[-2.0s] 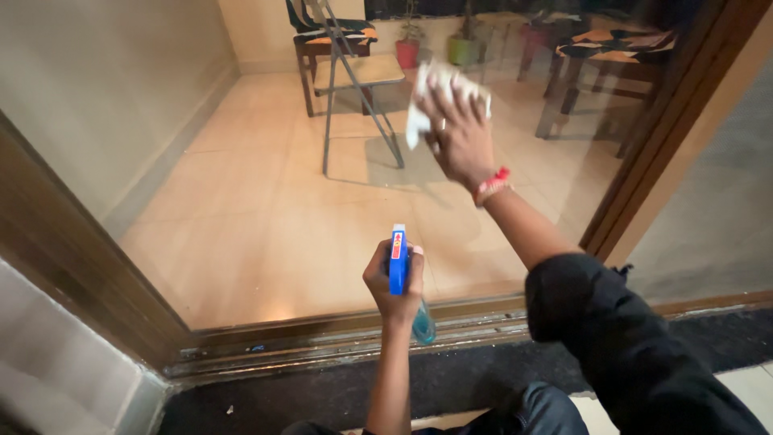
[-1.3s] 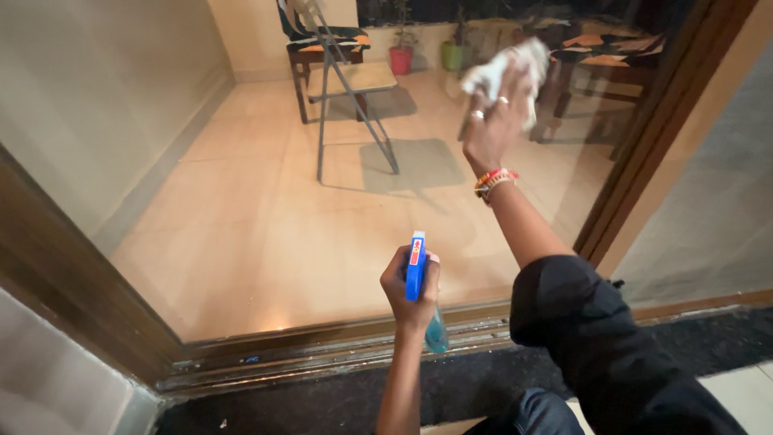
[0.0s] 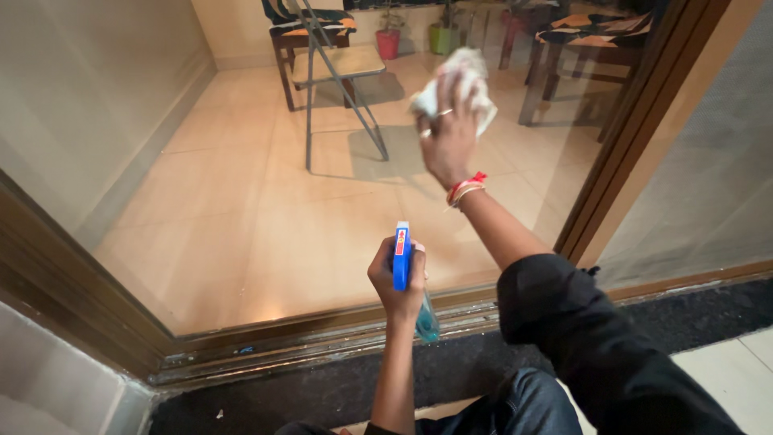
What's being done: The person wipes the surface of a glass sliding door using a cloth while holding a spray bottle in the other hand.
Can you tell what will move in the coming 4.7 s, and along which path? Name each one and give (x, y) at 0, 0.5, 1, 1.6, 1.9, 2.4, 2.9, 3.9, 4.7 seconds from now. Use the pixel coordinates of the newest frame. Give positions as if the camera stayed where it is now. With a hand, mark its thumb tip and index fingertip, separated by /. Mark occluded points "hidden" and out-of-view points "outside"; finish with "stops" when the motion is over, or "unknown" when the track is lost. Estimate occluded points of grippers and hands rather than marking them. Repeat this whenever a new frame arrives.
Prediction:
white cloth: (457, 91) (471, 144) (479, 181) (466, 194) (473, 191) (406, 167) (466, 135) (392, 130) (364, 133)
blue spray bottle: (407, 273) (404, 282) (407, 285) (390, 293) (385, 294) (378, 297) (380, 299) (374, 302) (354, 307)
left hand: (419, 248)/(416, 245) (416, 256)/(411, 254) (419, 261)/(413, 258) (400, 266)/(395, 264) (395, 266)/(389, 265) (389, 270)/(384, 268) (389, 273)/(386, 270) (384, 276)/(379, 274) (363, 281)/(360, 278)
right hand: (418, 121)/(437, 73) (443, 167)/(461, 133) (457, 180)/(491, 168) (446, 196)/(477, 178) (457, 176)/(486, 179) (397, 200)/(382, 163) (440, 148)/(473, 118) (393, 166)/(382, 122) (375, 170)/(352, 131)

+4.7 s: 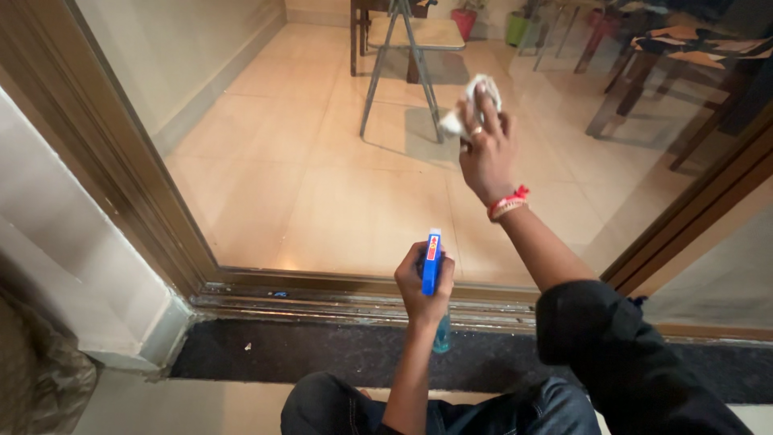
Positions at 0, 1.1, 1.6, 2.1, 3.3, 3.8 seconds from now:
white cloth: (473, 106) (453, 155) (459, 171) (566, 130) (607, 92) (604, 150)
blue spray bottle: (432, 280) (405, 283) (411, 288) (485, 283) (544, 292) (547, 292)
left hand: (448, 257)/(444, 253) (419, 258)/(412, 254) (426, 262)/(420, 257) (502, 260)/(496, 255) (568, 269)/(564, 266) (570, 270)/(566, 268)
right hand: (472, 147)/(463, 102) (455, 178)/(442, 158) (468, 197)/(452, 175) (540, 160)/(549, 125) (572, 125)/(600, 81) (572, 173)/(604, 139)

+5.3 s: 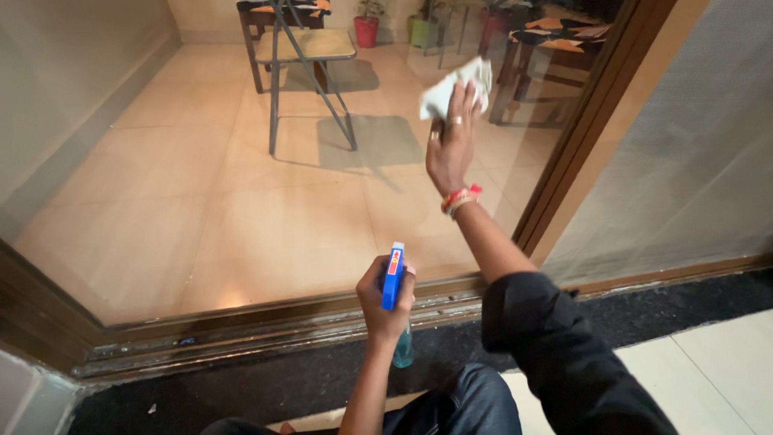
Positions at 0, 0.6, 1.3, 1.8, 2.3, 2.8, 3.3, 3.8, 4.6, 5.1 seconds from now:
white cloth: (457, 91) (401, 81) (459, 165) (465, 182) (484, 191) (398, 134) (497, 164) (464, 104) (492, 149) (496, 119)
blue spray bottle: (394, 294) (382, 298) (412, 291) (432, 277) (435, 282) (401, 281) (407, 284) (414, 284) (438, 276) (429, 277)
left hand: (410, 269)/(407, 267) (396, 274)/(392, 268) (429, 266)/(423, 264) (449, 249)/(440, 256) (451, 258)/(443, 254) (409, 253)/(402, 251) (417, 257)/(411, 256) (427, 257)/(420, 254) (454, 253)/(446, 244) (445, 252)/(438, 246)
right hand: (439, 123)/(460, 81) (395, 119)/(386, 78) (449, 189)/(456, 157) (461, 194)/(469, 172) (478, 196)/(492, 180) (388, 165)/(389, 131) (478, 169)/(514, 158) (438, 130)/(472, 100) (477, 146)/(513, 138) (454, 137)/(502, 106)

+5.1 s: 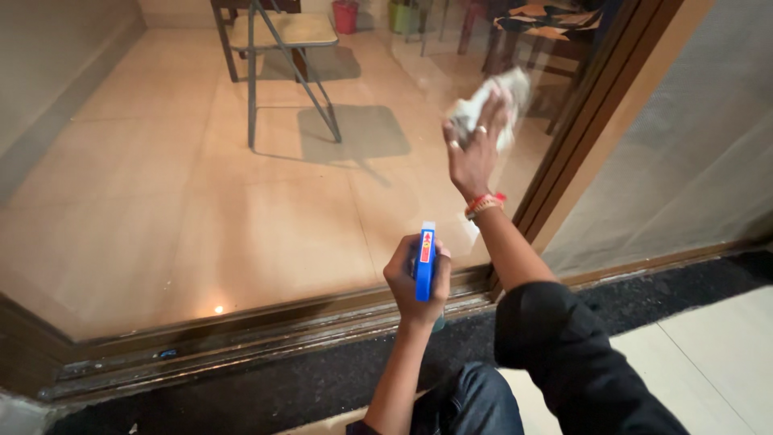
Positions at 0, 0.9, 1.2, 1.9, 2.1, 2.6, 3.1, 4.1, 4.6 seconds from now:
white cloth: (490, 106) (436, 106) (380, 178) (352, 134) (372, 178) (438, 197) (470, 263) (471, 259) (460, 252)
blue spray bottle: (426, 277) (418, 284) (393, 285) (363, 286) (364, 287) (396, 290) (388, 294) (360, 308) (359, 294)
left hand: (442, 249)/(435, 243) (436, 258)/(429, 252) (406, 257)/(397, 250) (372, 258)/(363, 253) (373, 259)/(365, 253) (408, 262)/(399, 254) (403, 268)/(395, 259) (367, 283)/(365, 275) (373, 275)/(366, 259)
right hand: (446, 126)/(497, 91) (404, 136)/(422, 98) (370, 205)/(353, 180) (343, 168)/(318, 140) (368, 199)/(343, 184) (449, 203)/(451, 191) (513, 264)/(483, 240) (493, 254)/(468, 238) (486, 243)/(466, 229)

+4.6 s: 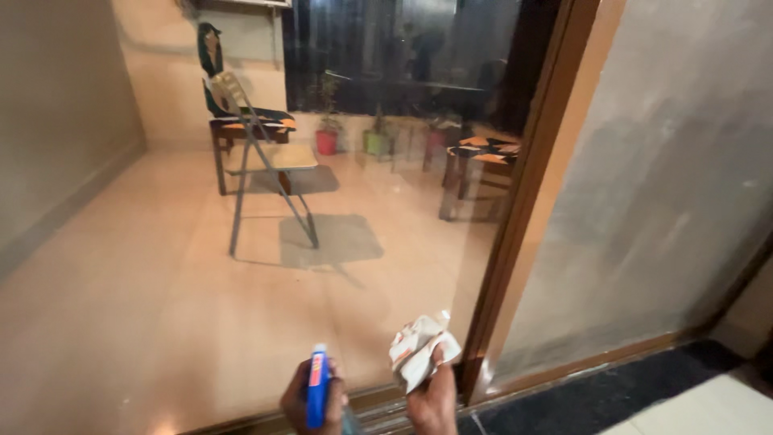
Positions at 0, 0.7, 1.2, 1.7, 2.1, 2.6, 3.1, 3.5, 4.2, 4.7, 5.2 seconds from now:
white cloth: (423, 349) (435, 214) (395, 200) (440, 233) (445, 197) (445, 207) (453, 281) (462, 285) (463, 239) (473, 204) (472, 259)
blue spray bottle: (321, 394) (367, 325) (349, 321) (354, 348) (357, 358) (378, 354) (434, 329) (440, 336) (426, 343) (423, 347) (415, 351)
left hand: (336, 374)/(329, 357) (386, 302)/(383, 297) (365, 307)/(363, 301) (373, 323)/(369, 318) (377, 333)/(373, 329) (398, 333)/(394, 329) (451, 314)/(446, 304) (458, 318)/(450, 317) (442, 323)/(435, 322) (437, 327)/(432, 325) (431, 331)/(426, 329)
right hand: (446, 340)/(429, 325) (437, 209)/(439, 201) (376, 225)/(390, 191) (423, 228)/(452, 216) (422, 204)/(450, 186) (423, 214)/(451, 193) (454, 306)/(462, 299) (453, 298)/(445, 296) (445, 247)/(471, 232) (456, 207)/(483, 188) (469, 253)/(479, 250)

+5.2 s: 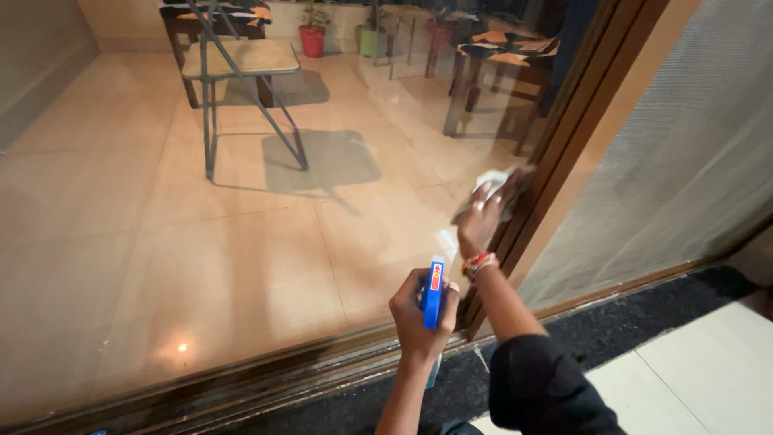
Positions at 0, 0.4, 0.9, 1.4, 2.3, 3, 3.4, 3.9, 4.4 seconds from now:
white cloth: (492, 191) (471, 192) (431, 222) (410, 85) (375, 133) (442, 211) (452, 225) (450, 233) (448, 246)
blue spray bottle: (432, 308) (418, 315) (372, 308) (355, 307) (346, 312) (381, 307) (396, 309) (424, 334) (425, 328)
left hand: (451, 284)/(445, 281) (435, 289)/(431, 285) (388, 280)/(379, 272) (371, 276)/(361, 270) (361, 279)/(353, 275) (399, 290)/(390, 286) (414, 294)/(406, 288) (442, 309)/(437, 305) (440, 308)/(435, 306)
right hand: (489, 185)/(498, 180) (462, 184)/(494, 178) (400, 237)/(419, 203) (375, 115)/(411, 63) (346, 168)/(345, 123) (421, 216)/(445, 193) (444, 223)/(444, 220) (438, 237)/(441, 228) (437, 246)/(436, 241)

